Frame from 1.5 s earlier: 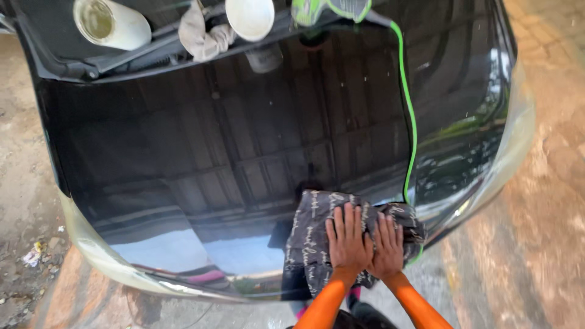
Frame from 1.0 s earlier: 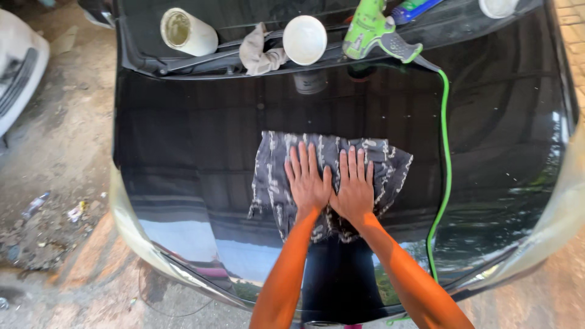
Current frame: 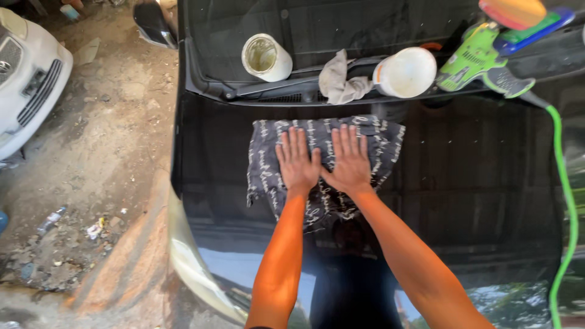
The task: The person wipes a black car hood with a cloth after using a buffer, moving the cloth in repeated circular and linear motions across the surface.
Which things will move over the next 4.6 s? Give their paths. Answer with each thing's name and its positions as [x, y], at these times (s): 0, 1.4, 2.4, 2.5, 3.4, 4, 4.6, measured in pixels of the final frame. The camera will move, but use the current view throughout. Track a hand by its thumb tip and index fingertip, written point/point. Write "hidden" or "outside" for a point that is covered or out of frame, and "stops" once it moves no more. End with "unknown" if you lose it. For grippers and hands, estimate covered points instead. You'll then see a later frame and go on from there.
dark gray cloth with white script pattern: [323, 166] [292, 147] [336, 194] [323, 182] [367, 286] [416, 309] [289, 260]
left hand: [317, 149]/[299, 129] [288, 130]/[270, 112] [341, 182]/[323, 156] [322, 169]/[304, 146] [359, 273]/[342, 246] [430, 317]/[427, 282] [278, 245]/[253, 227]
right hand: [318, 165]/[339, 129] [288, 146]/[306, 112] [333, 196]/[350, 170] [316, 183]/[335, 153] [362, 284]/[385, 261] [428, 327]/[450, 304] [285, 262]/[289, 231]

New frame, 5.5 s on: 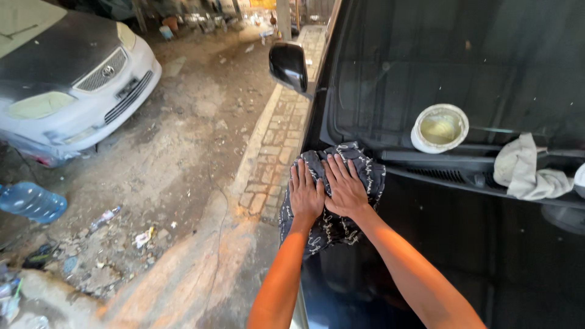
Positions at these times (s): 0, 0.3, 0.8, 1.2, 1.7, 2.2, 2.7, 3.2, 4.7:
dark gray cloth with white script pattern: [329, 196] [339, 272] [339, 195] [325, 193] [326, 324] outside outside outside outside
left hand: [320, 179]/[305, 162] [335, 257]/[313, 232] [333, 178]/[318, 157] [300, 182]/[289, 175] [315, 313]/[295, 289] outside outside outside outside/[419, 325]
right hand: [323, 190]/[327, 161] [338, 268]/[343, 234] [335, 190]/[339, 162] [306, 193]/[311, 159] outside/[321, 291] outside outside outside outside

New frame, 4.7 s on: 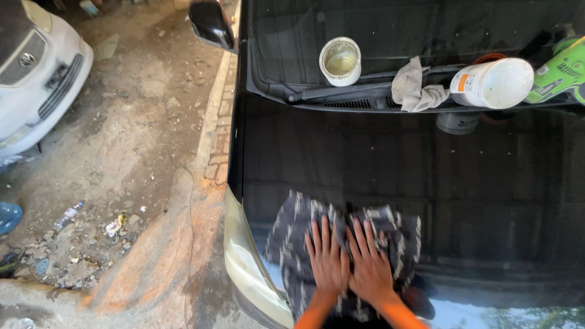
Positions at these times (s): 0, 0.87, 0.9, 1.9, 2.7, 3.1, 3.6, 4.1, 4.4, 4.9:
dark gray cloth with white script pattern: [345, 254] [320, 173] [330, 173] [333, 300] outside outside outside [320, 293] [395, 319] [474, 290]
left hand: [345, 249]/[333, 223] [329, 155]/[303, 141] [337, 153]/[311, 138] [325, 292]/[312, 263] outside/[424, 327] outside outside/[401, 293] [312, 283]/[289, 265] [397, 325]/[375, 296] [480, 281]/[466, 245]
right hand: [345, 259]/[351, 229] [332, 169]/[337, 136] [340, 167]/[347, 134] [325, 305]/[339, 277] outside outside outside/[434, 308] [320, 298]/[322, 266] outside/[412, 304] [475, 290]/[507, 265]

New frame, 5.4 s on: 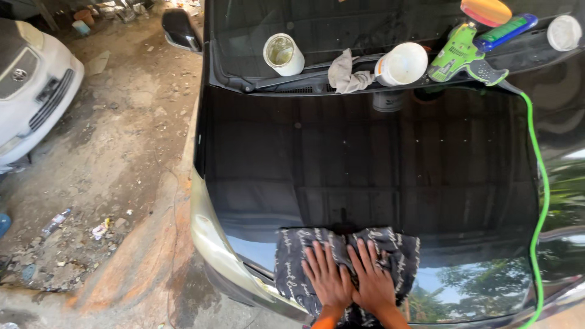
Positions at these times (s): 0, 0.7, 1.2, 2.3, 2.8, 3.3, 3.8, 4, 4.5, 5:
dark gray cloth with white script pattern: [346, 272] [352, 199] [327, 188] [321, 270] [232, 219] [228, 235] [228, 228] [239, 238] [245, 227] [256, 256]
left hand: [343, 265]/[324, 243] [354, 190]/[334, 170] [330, 177]/[309, 157] [317, 270]/[302, 244] [227, 213]/[209, 193] [225, 232]/[209, 219] [221, 225]/[207, 210] [236, 239]/[219, 227] [248, 223]/[224, 208] [255, 254]/[232, 238]
right hand: [347, 277]/[352, 245] [349, 197]/[363, 167] [332, 188]/[334, 159] [319, 282]/[326, 255] [226, 223]/[232, 201] [225, 239]/[224, 217] [227, 233]/[224, 211] [240, 245]/[232, 224] [242, 234]/[241, 209] [250, 262]/[247, 237]

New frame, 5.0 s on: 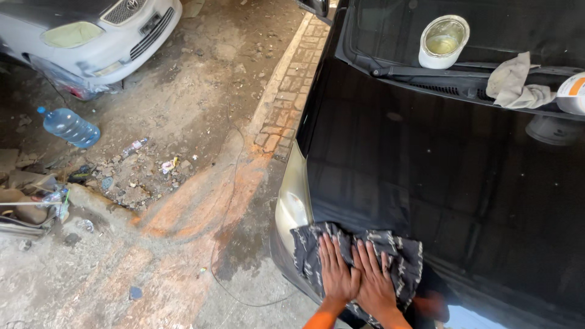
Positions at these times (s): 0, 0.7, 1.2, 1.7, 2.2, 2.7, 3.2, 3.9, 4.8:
dark gray cloth with white script pattern: [358, 271] [356, 265] [366, 197] [544, 213] outside outside [558, 170] [390, 134] [342, 153]
left hand: [355, 267]/[332, 239] [356, 269]/[337, 239] [376, 185]/[357, 157] [576, 198]/[545, 165] outside outside [577, 161]/[541, 132] [395, 120]/[370, 105] [336, 147]/[318, 134]
right hand: [352, 276]/[356, 248] [349, 277]/[358, 251] [371, 200]/[381, 167] [556, 208]/outside outside outside [552, 163]/outside [391, 123]/[405, 97] [335, 147]/[338, 124]

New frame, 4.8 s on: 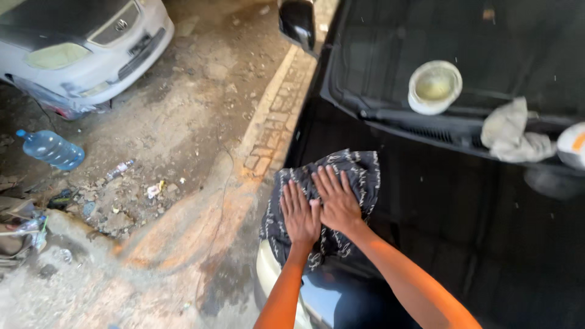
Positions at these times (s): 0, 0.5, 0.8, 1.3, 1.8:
dark gray cloth with white script pattern: [320, 206] outside outside outside outside
left hand: [314, 199]/[295, 183] outside outside outside/[439, 308] outside
right hand: [312, 199]/[316, 174] outside outside outside outside

